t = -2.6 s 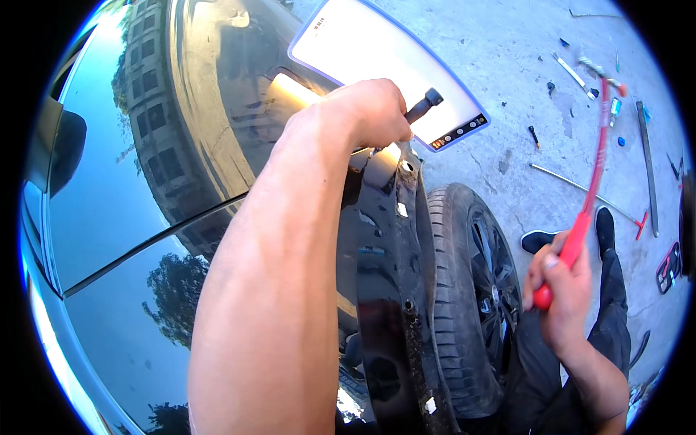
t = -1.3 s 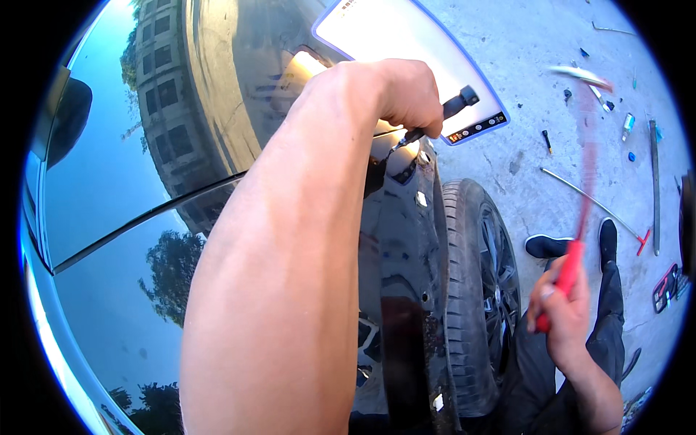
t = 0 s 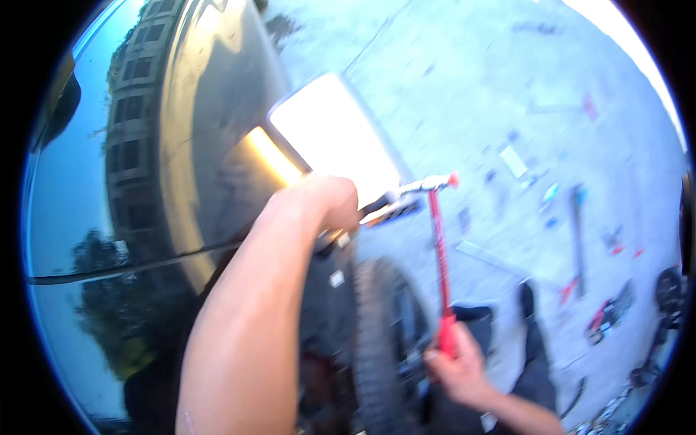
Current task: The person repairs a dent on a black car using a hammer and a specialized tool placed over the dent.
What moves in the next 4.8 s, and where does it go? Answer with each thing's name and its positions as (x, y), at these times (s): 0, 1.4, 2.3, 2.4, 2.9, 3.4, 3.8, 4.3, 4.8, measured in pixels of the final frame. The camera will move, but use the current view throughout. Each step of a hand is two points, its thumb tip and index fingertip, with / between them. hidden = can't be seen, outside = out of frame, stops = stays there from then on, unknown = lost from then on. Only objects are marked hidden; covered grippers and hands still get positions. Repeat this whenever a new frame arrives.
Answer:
red-handled hammer: (443, 266) (493, 280) (506, 278) (456, 288) (507, 277) (450, 280) (498, 274) (447, 279) (486, 282)
black tap-down punch tool: (363, 212) (373, 221) (371, 219) (368, 225) (378, 222) (366, 219) (374, 213) (368, 217) (373, 223)
left hand: (351, 225)/(344, 219) (359, 234)/(352, 227) (364, 237)/(351, 230) (363, 238)/(351, 231) (369, 238)/(356, 232) (359, 230)/(347, 225) (364, 228)/(352, 223) (360, 228)/(349, 223) (367, 234)/(356, 227)
right hand: (433, 349)/(442, 340) (448, 342)/(455, 334) (451, 336)/(458, 327) (440, 345)/(447, 335) (457, 331)/(462, 326) (438, 342)/(443, 333) (450, 332)/(457, 325) (439, 339)/(444, 332) (445, 339)/(449, 331)

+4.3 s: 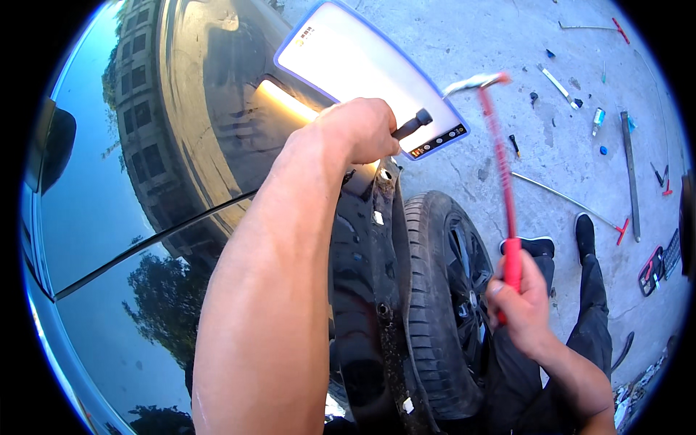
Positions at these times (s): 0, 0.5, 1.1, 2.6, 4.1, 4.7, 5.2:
red-handled hammer: (508, 198) (554, 202) (573, 202) (569, 203) (578, 211) (566, 202) (509, 213)
black tap-down punch tool: (401, 133) (409, 139) (410, 138) (415, 139) (422, 150) (416, 138) (411, 147)
left hand: (394, 146)/(381, 143) (404, 152)/(391, 147) (405, 154)/(392, 150) (409, 157)/(398, 153) (413, 170)/(403, 165) (409, 158)/(398, 152) (405, 163)/(391, 157)
right hand: (503, 277)/(509, 267) (510, 276)/(515, 266) (517, 269)/(522, 261) (517, 274)/(522, 262) (523, 284)/(530, 270) (531, 273)/(535, 263) (505, 291)/(509, 282)

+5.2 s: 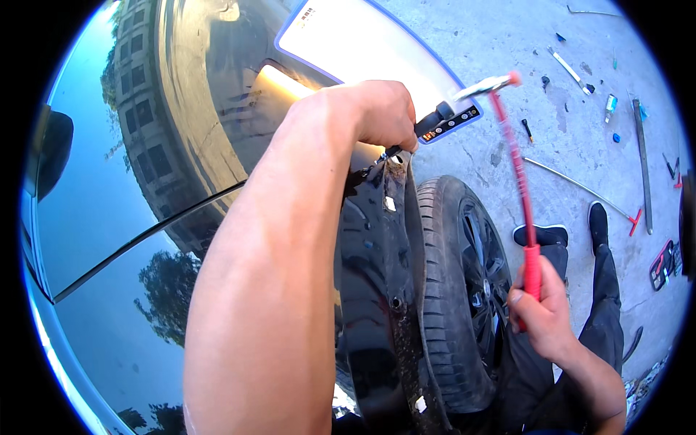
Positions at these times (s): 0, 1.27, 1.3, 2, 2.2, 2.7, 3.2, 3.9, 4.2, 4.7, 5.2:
red-handled hammer: (525, 199) (574, 187) (591, 186) (590, 200) (571, 186) (513, 206) (584, 204) (536, 203) (534, 202) (589, 187) (525, 189)
black tap-down punch tool: (421, 128) (434, 121) (432, 119) (424, 131) (424, 117) (421, 131) (433, 122) (428, 133) (423, 132) (429, 121) (420, 123)
left hand: (415, 146)/(401, 140) (422, 141)/(411, 133) (423, 140)/(412, 131) (415, 146)/(406, 139) (418, 133)/(406, 130) (413, 145)/(401, 139) (427, 139)/(414, 134) (422, 146)/(410, 142) (416, 147)/(407, 143) (422, 135)/(412, 129) (411, 137)/(402, 131)
right hand: (522, 282)/(526, 273) (544, 265)/(548, 251) (551, 260)/(556, 245) (541, 270)/(548, 257) (538, 265)/(545, 253) (505, 291)/(512, 279) (538, 264)/(544, 253) (517, 285)/(522, 271) (515, 285)/(519, 272) (542, 254)/(549, 243) (516, 274)/(522, 263)

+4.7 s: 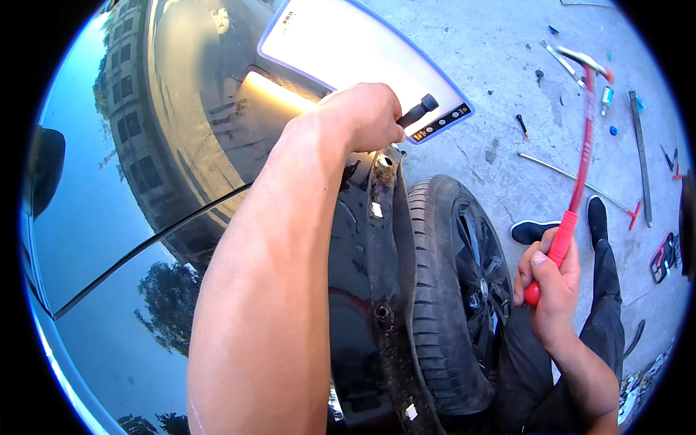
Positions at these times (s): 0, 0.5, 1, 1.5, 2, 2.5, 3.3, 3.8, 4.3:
red-handled hammer: (581, 183) (511, 187) (547, 192) (565, 179) (483, 180) (566, 160) (518, 164) (504, 185) (547, 240)
black tap-down punch tool: (406, 121) (396, 124) (396, 132) (390, 111) (374, 113) (382, 110) (377, 113) (393, 121) (375, 110)
left hand: (398, 137)/(388, 131) (386, 139)/(378, 133) (387, 146)/(378, 143) (378, 133)/(376, 129) (364, 129)/(358, 127) (370, 124)/(364, 124) (362, 131)/(359, 128) (376, 138)/(373, 134) (363, 135)/(364, 129)
right hand: (532, 257)/(540, 244) (504, 278)/(511, 266) (511, 273)/(517, 262) (529, 258)/(536, 249) (492, 265)/(498, 255) (515, 238)/(522, 229) (500, 250)/(506, 247) (503, 277)/(508, 263) (534, 300)/(531, 282)

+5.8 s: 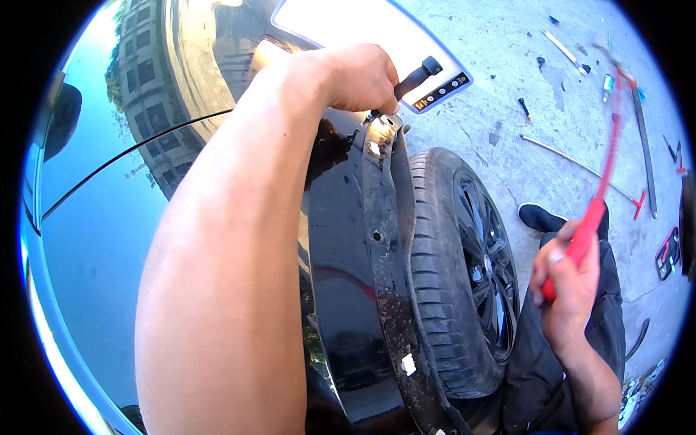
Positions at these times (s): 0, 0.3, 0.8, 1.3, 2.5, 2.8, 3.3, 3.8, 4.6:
red-handled hammer: (607, 174) (621, 177) (533, 168) (611, 170) (595, 144) (583, 140) (518, 164) (604, 157) (525, 160)
left hand: (397, 111)/(388, 102) (401, 109)/(391, 101) (395, 108)/(386, 102) (394, 107)/(387, 102) (394, 95)/(389, 93) (391, 92)/(385, 88) (394, 107)/(386, 102) (399, 100)/(392, 96) (388, 97)/(380, 96)
right hand: (551, 248)/(556, 228) (573, 236)/(574, 222) (530, 270)/(533, 248) (556, 245)/(561, 224) (556, 227)/(561, 212) (550, 225)/(555, 212) (518, 260)/(522, 242) (553, 230)/(559, 216) (524, 254)/(528, 238)

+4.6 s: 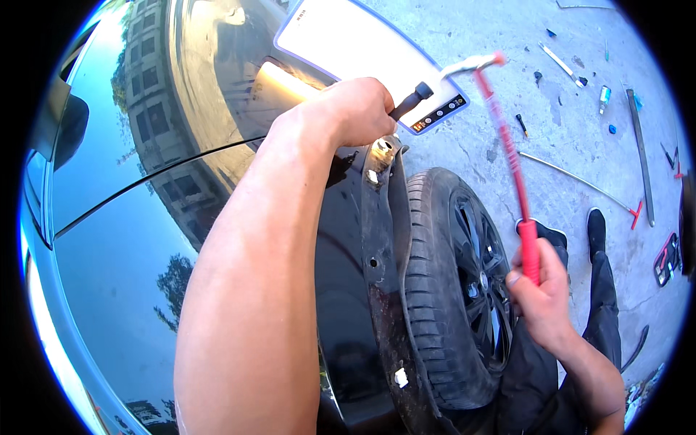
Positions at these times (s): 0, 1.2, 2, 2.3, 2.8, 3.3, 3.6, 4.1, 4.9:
red-handled hammer: (519, 183) (509, 168) (596, 164) (596, 169) (514, 180) (589, 156) (578, 158) (535, 187) (596, 152)
black tap-down punch tool: (398, 112) (410, 109) (406, 116) (398, 110) (422, 130) (400, 105) (405, 104) (405, 113) (403, 107)
left hand: (389, 123)/(382, 120) (391, 126)/(393, 122) (390, 132)/(390, 130) (380, 125)/(388, 122) (407, 144)/(406, 142) (389, 118)/(386, 120) stops
right hand: (515, 273)/(520, 257) (518, 258)/(525, 248) (537, 251)/(544, 240) (551, 245)/(557, 234) (518, 278)/(527, 265) (552, 237)/(561, 227) (547, 245)/(558, 236) (512, 285)/(520, 270) (555, 235)/(562, 227)

